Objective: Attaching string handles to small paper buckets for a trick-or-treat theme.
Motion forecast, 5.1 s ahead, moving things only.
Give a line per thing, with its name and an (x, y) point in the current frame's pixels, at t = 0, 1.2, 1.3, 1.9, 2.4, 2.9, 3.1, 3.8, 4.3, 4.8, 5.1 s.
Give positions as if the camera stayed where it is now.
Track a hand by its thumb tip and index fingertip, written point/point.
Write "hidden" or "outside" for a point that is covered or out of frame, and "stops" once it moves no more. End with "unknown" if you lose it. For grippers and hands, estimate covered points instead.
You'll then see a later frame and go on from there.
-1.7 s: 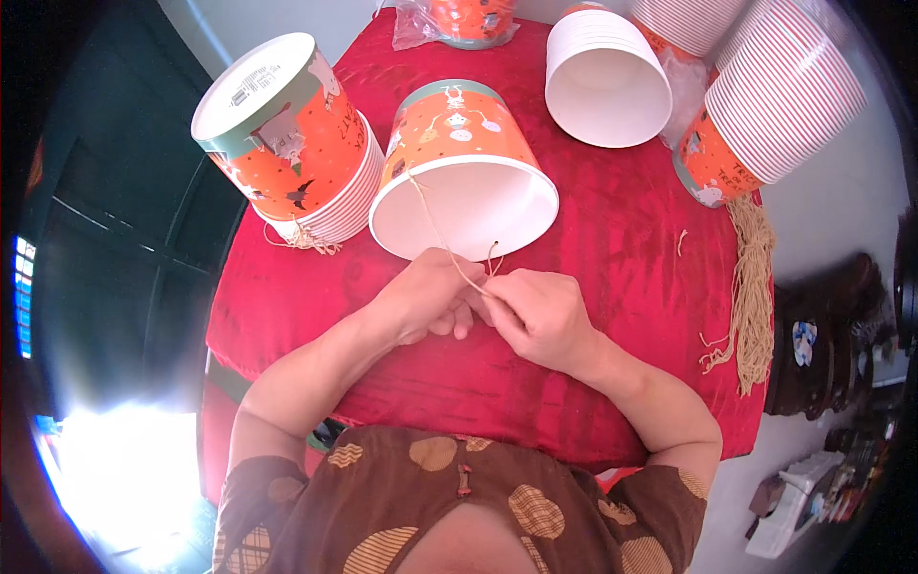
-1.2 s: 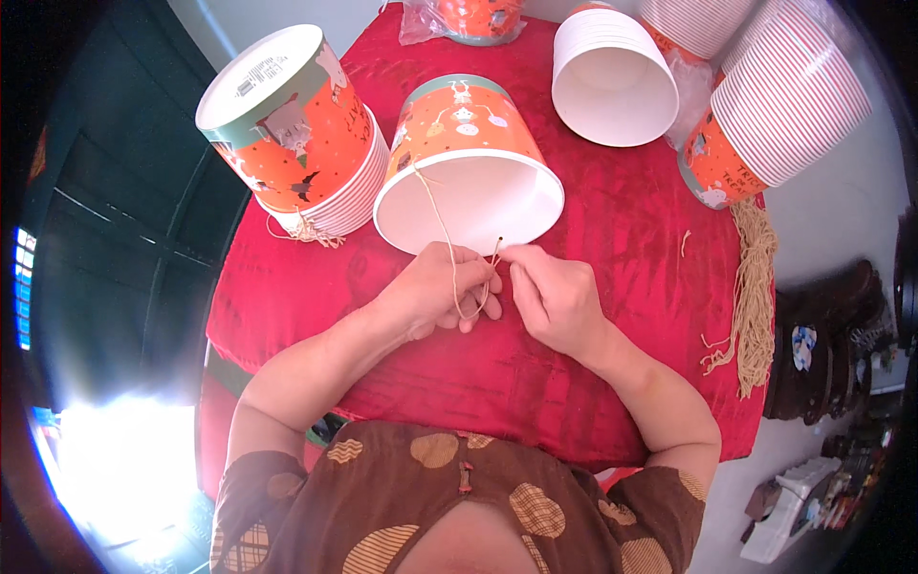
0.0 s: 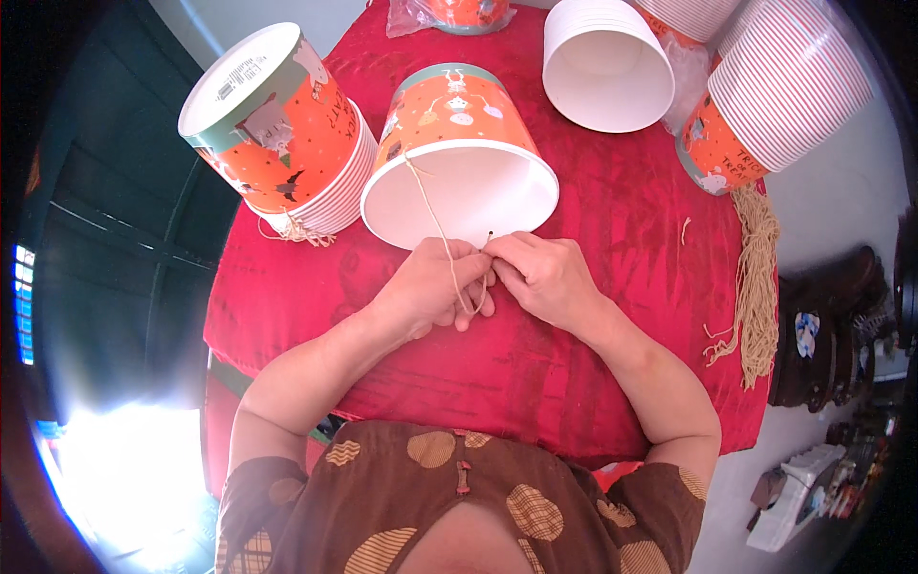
left hand: (485, 259)/(486, 281) (487, 261)/(487, 285) (489, 262)/(489, 285) (477, 280)/(485, 299) (487, 265)/(487, 282) (477, 276)/(485, 297) (480, 275)/(486, 298) (478, 274)/(485, 292) (476, 279)/(483, 302) (478, 277)/(485, 294) (476, 282)/(480, 303)

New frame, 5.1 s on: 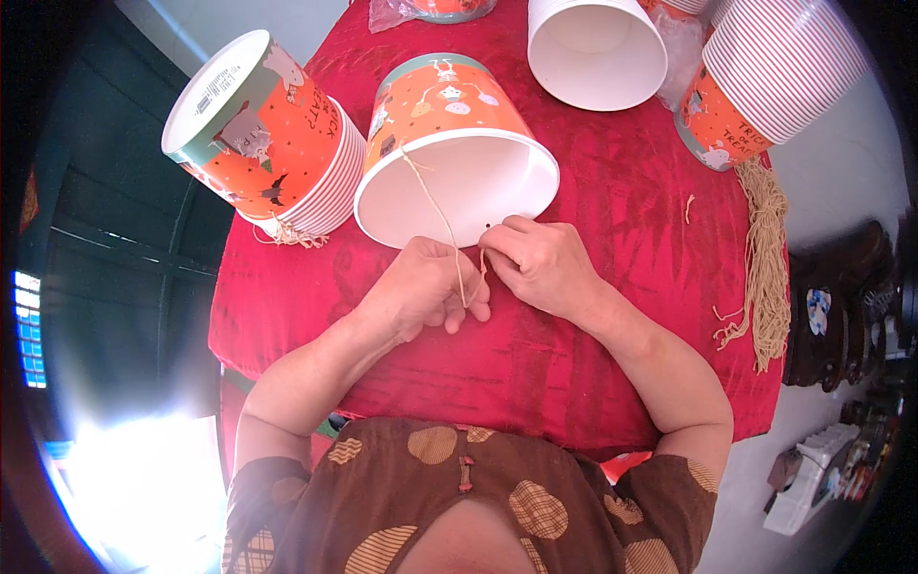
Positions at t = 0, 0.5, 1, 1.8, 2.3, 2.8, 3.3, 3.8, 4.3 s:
tan string handle: (455, 248) (450, 248) (456, 247) (447, 237) (460, 218) (462, 226) (458, 237) stops
left hand: (471, 273)/(477, 295) (482, 268)/(481, 284) (487, 277)/(483, 287) (492, 258)/(486, 270) (506, 230)/(506, 243) (509, 236)/(504, 252) (512, 250)/(509, 255) stops
right hand: (497, 254)/(497, 248) (493, 255)/(500, 252) (498, 251)/(498, 247) (501, 233)/(498, 229) (534, 236)/(541, 226) (524, 261)/(535, 260) (525, 263)/(538, 264) (524, 264)/(533, 264) (520, 274)/(530, 271)

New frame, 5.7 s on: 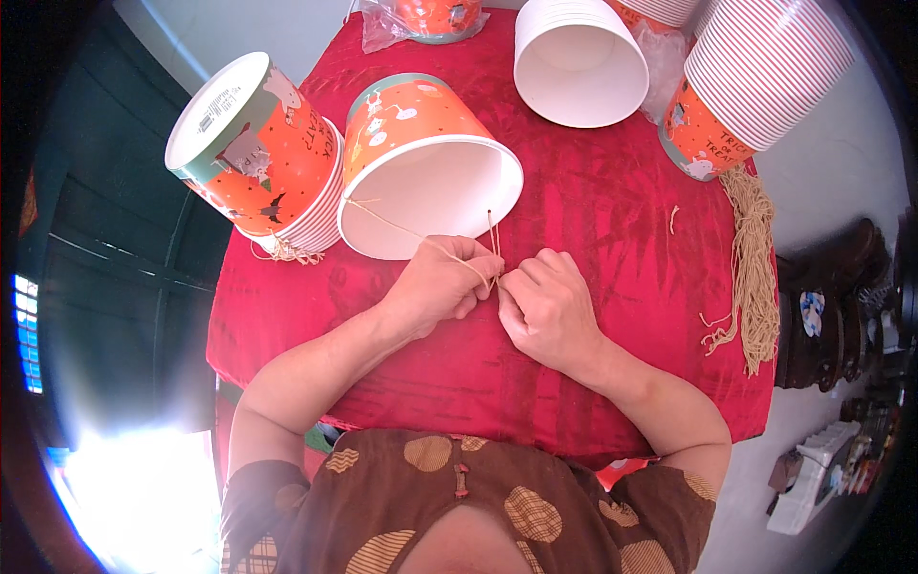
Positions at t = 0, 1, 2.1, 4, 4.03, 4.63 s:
left hand: (496, 259)/(495, 274) (493, 266)/(493, 283) (493, 277)/(493, 291) (492, 287)/(496, 300) (492, 287)/(496, 299) (494, 271)/(497, 293)
right hand: (511, 289)/(518, 294) (507, 270)/(505, 262) (519, 273)/(515, 268) (507, 264)/(506, 258) (507, 262)/(506, 256) (503, 304)/(529, 298)

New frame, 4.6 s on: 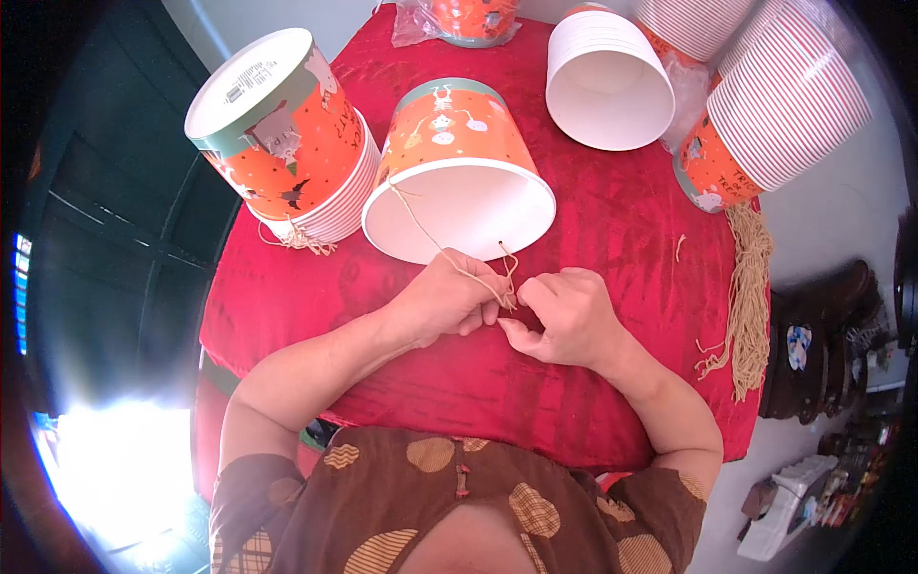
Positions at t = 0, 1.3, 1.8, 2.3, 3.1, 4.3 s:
orange Halloween paper bucket: (458, 174) (458, 174) (459, 173) (452, 176) (455, 179) (471, 154)
tan string handle: (456, 265) (464, 256) (475, 243) (471, 242) (461, 240) (530, 136)
left hand: (507, 281)/(507, 303) (504, 281)/(507, 298) (506, 286)/(524, 279) (509, 287)/(504, 292) (514, 293)/(515, 294) (535, 177)/(537, 182)
right hand: (513, 314)/(540, 311) (524, 297)/(530, 297) (531, 287)/(536, 291) (532, 286)/(540, 286) (518, 276)/(522, 279) (583, 172)/(571, 178)

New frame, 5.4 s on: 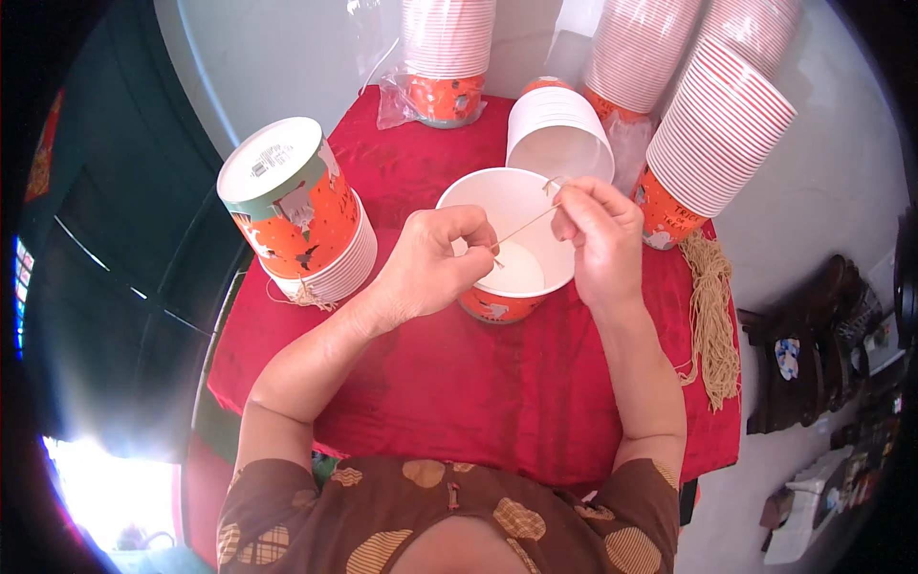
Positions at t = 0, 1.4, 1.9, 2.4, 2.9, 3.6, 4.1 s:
orange Halloween paper bucket: (505, 244) (461, 196) (454, 194) (464, 218) (466, 231) stops
tan string handle: (525, 225) (521, 216) (483, 268) (487, 299) (489, 307) (490, 316) (488, 320)
left hand: (478, 252)/(487, 255) (434, 266)/(450, 259) (437, 271)/(450, 260) (451, 307)/(463, 281) (454, 320)/(467, 294) (457, 317)/(465, 291) (463, 292)/(466, 337)
right hand: (565, 194)/(556, 202) (495, 272)/(495, 252) (493, 278)/(497, 272) (493, 302)/(483, 308) (495, 307)/(490, 316) stops

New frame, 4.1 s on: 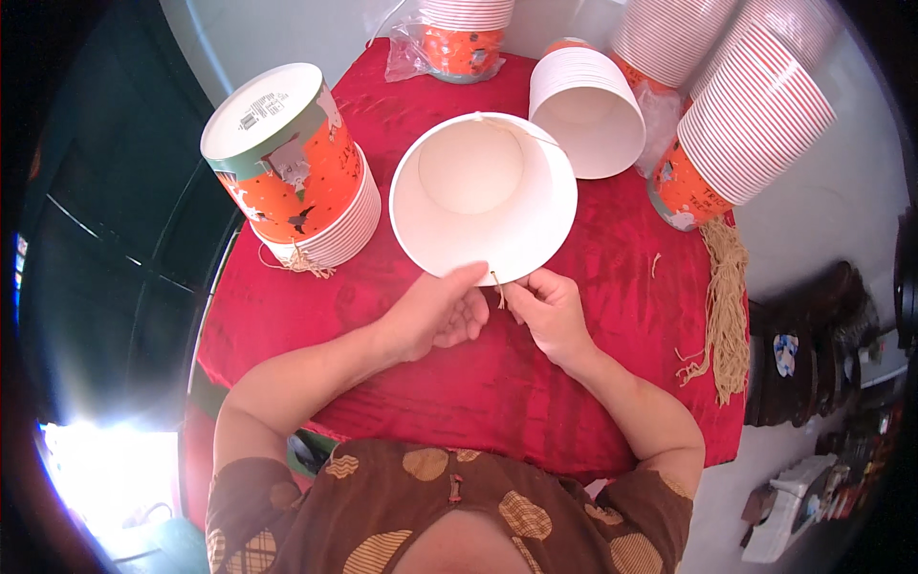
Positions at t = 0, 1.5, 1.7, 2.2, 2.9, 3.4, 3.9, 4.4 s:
orange Halloween paper bucket: (482, 198) (494, 178) (509, 178) (500, 191) (518, 193) stops
tan string handle: (501, 293) (575, 236) (559, 173) (531, 155) (545, 164) stops
left hand: (476, 261)/(477, 311) (488, 270)/(485, 289) (485, 235)/(484, 256) (475, 214)/(504, 187) (516, 252)/(522, 232) (512, 238)/(517, 233) (507, 231)/(508, 232) (506, 224)/(507, 227)
right hand: (507, 282)/(500, 290) (517, 289)/(520, 284) (534, 238)/(536, 233) (543, 211)/(539, 204) (551, 218)/(551, 219) (545, 210)/(546, 212) (531, 210)/(537, 209) (531, 206)/(536, 206)

